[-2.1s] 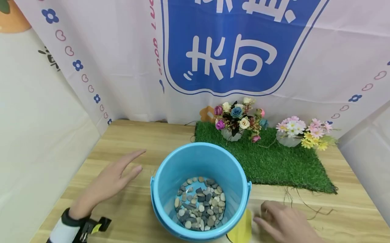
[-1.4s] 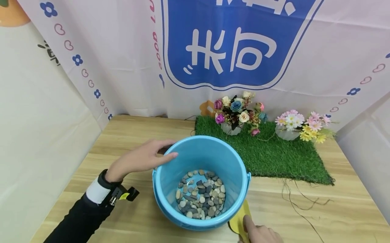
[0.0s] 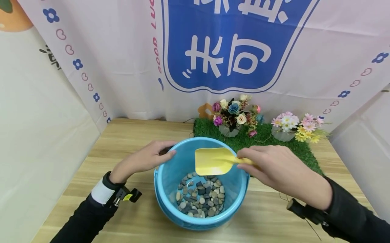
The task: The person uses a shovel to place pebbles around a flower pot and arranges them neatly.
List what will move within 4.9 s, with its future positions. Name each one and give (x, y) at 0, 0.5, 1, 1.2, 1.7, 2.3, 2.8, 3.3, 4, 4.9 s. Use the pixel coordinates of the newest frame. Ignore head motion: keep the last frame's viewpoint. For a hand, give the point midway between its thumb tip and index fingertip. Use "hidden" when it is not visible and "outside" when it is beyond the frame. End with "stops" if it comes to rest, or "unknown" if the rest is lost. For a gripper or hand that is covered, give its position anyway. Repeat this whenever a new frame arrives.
yellow toy shovel: (222, 161) (205, 174) (206, 181) (206, 189) (205, 191) (204, 191) (202, 193) (200, 186) (204, 191) (206, 196)
right hand: (232, 164) (216, 169) (211, 172) (210, 178) (210, 181) (209, 182) (208, 184) (205, 177) (209, 184) (205, 185)

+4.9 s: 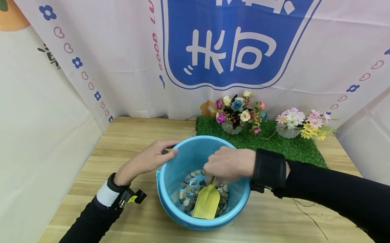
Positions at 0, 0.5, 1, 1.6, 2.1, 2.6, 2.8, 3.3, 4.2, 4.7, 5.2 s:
yellow toy shovel: (209, 196) (208, 185) (204, 185) (201, 191) (208, 194) (203, 189) (202, 190) (204, 194) (206, 192) (207, 190) (209, 187)
right hand: (208, 185) (214, 173) (203, 171) (203, 179) (207, 175) (203, 175) (203, 175) (202, 176) (206, 175) (207, 171) (210, 169)

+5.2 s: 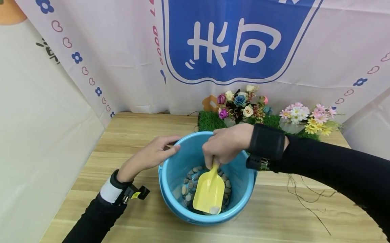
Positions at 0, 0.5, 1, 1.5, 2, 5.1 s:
yellow toy shovel: (211, 184) (215, 174) (233, 161) (266, 142) (298, 146) hidden
small pale round pebble: (215, 210) (213, 201) (226, 183) (252, 155) (281, 148) (308, 146)
right hand: (212, 166) (224, 155) (240, 151) (274, 136) (308, 145) unknown

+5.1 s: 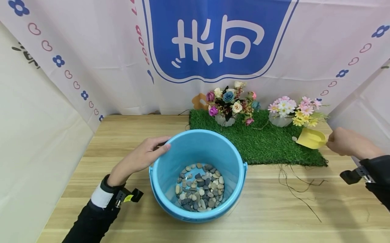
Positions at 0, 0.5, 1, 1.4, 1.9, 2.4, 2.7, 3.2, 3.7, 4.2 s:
yellow toy shovel: hidden (314, 144) (283, 132) (242, 142) (215, 160) (202, 169) (200, 176) (199, 174) (202, 177) (198, 176)

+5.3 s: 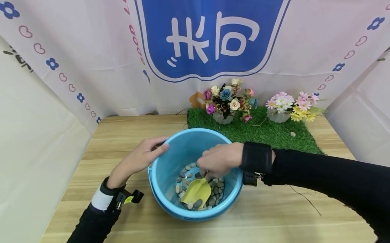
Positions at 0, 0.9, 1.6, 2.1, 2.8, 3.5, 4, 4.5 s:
yellow toy shovel: (200, 188) (202, 186) (199, 187) (198, 184) (198, 183) (197, 182) (197, 181) (207, 167)
dark gray oblong pebble: (197, 204) (197, 207) (194, 207) (191, 206) (189, 205) (188, 203) (188, 202) (194, 188)
right hand: (203, 180) (208, 172) (207, 171) (207, 171) (207, 171) (205, 169) (207, 168) (219, 157)

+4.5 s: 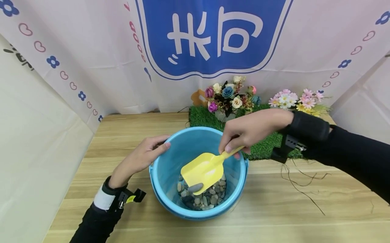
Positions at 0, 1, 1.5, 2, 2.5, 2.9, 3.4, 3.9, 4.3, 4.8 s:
yellow toy shovel: (209, 167) (274, 136) (291, 141) (307, 141) (315, 140) (318, 139) (315, 137) (312, 136) stops
dark gray oblong pebble: (196, 188) (251, 141) (270, 141) (286, 136) (295, 135) (299, 133) (296, 133) stops
right hand: (221, 157) (285, 135) (301, 144) (315, 146) (321, 144) (324, 145) (321, 142) (316, 143) (317, 144) (316, 140)

